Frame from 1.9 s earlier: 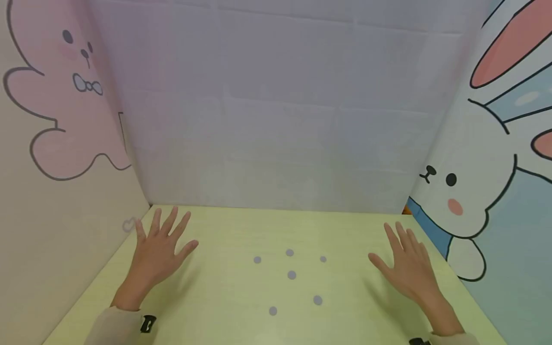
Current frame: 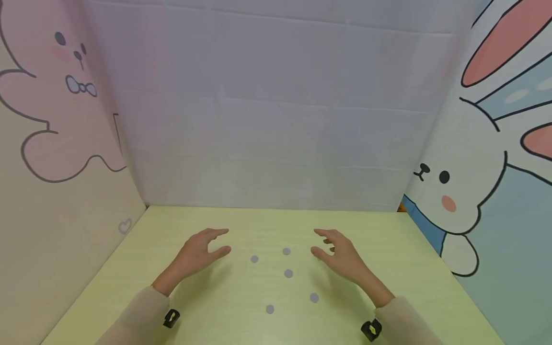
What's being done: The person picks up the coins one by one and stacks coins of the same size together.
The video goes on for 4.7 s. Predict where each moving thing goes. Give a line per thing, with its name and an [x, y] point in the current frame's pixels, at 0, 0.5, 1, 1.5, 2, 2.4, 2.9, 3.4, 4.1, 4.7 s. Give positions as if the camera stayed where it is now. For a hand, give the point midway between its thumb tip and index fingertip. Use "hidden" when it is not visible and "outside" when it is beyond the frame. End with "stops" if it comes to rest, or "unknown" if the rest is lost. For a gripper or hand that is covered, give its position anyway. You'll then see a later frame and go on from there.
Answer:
silver coin: [254, 259] [254, 259] [254, 259] [254, 259] [254, 259] [254, 259] [254, 259] [255, 261] [249, 263] [235, 270]
left hand: [227, 240] [236, 247] [239, 252] [241, 252] [245, 257] [247, 259] [249, 259] [251, 259] [245, 262] [232, 270]
right hand: [311, 240] [289, 247] [270, 252] [262, 255] [259, 259] [258, 260] [257, 260] [256, 261] [249, 263] [236, 271]

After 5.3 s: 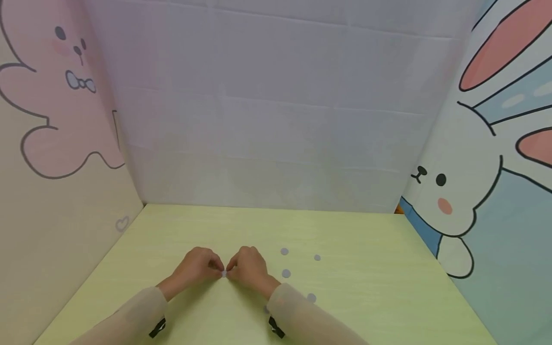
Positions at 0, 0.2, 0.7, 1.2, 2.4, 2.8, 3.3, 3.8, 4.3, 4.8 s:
right hand: [226, 273] [223, 275] [219, 276] [225, 272] [301, 275] [307, 287] [310, 295] stops

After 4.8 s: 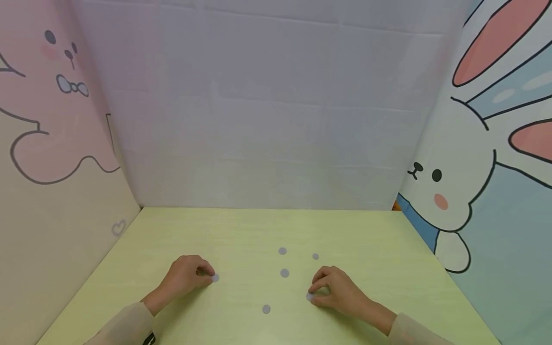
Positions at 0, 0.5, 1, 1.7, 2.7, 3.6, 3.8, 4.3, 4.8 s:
silver coin: [310, 296] [309, 296] [296, 286] [275, 273] [240, 275] [227, 277] [224, 277] [219, 276] [215, 277]
right hand: [307, 298] [307, 298] [295, 287] [273, 274] [239, 275] [226, 276] [223, 277] [220, 276] [216, 277]

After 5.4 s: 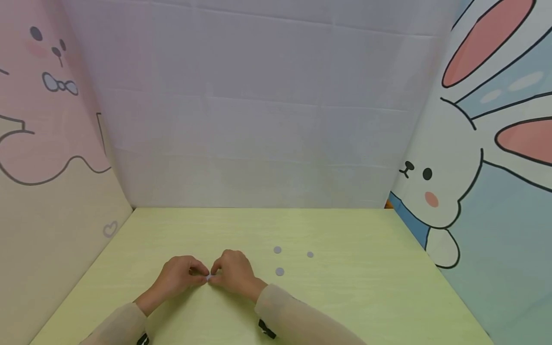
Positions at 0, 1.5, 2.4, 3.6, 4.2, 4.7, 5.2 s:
right hand: [209, 278] [212, 279] [211, 279] [227, 271] [257, 264] [272, 274] [273, 291]

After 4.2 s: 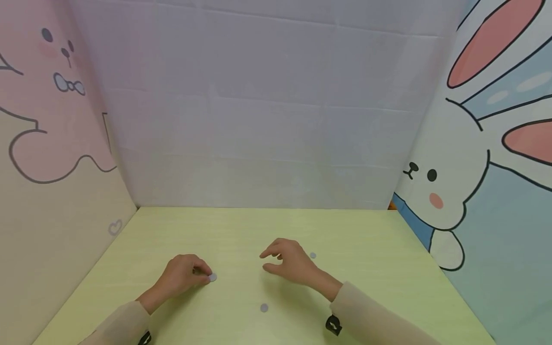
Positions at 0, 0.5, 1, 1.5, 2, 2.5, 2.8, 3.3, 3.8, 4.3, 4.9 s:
silver coin: [264, 308] [264, 308] [264, 308] [264, 308] [264, 308] [264, 307] [264, 307] [262, 300] [259, 292] [258, 284] [255, 279]
right hand: [260, 263] [275, 273] [276, 289] [270, 303] [268, 309] [263, 309] [262, 309] [262, 301] [259, 292] [256, 285] [255, 280]

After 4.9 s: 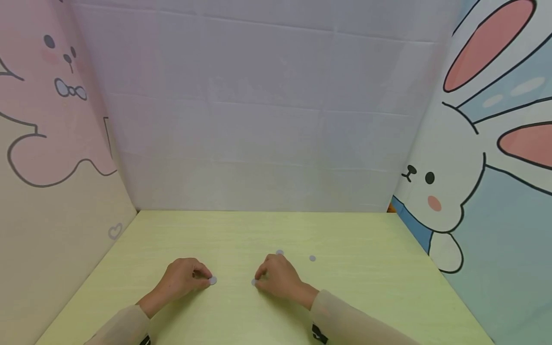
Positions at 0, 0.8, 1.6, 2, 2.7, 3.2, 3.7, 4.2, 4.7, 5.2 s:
left hand: [210, 283] [210, 283] [210, 282] [210, 282] [216, 276] [237, 275] [243, 279] [247, 281] stops

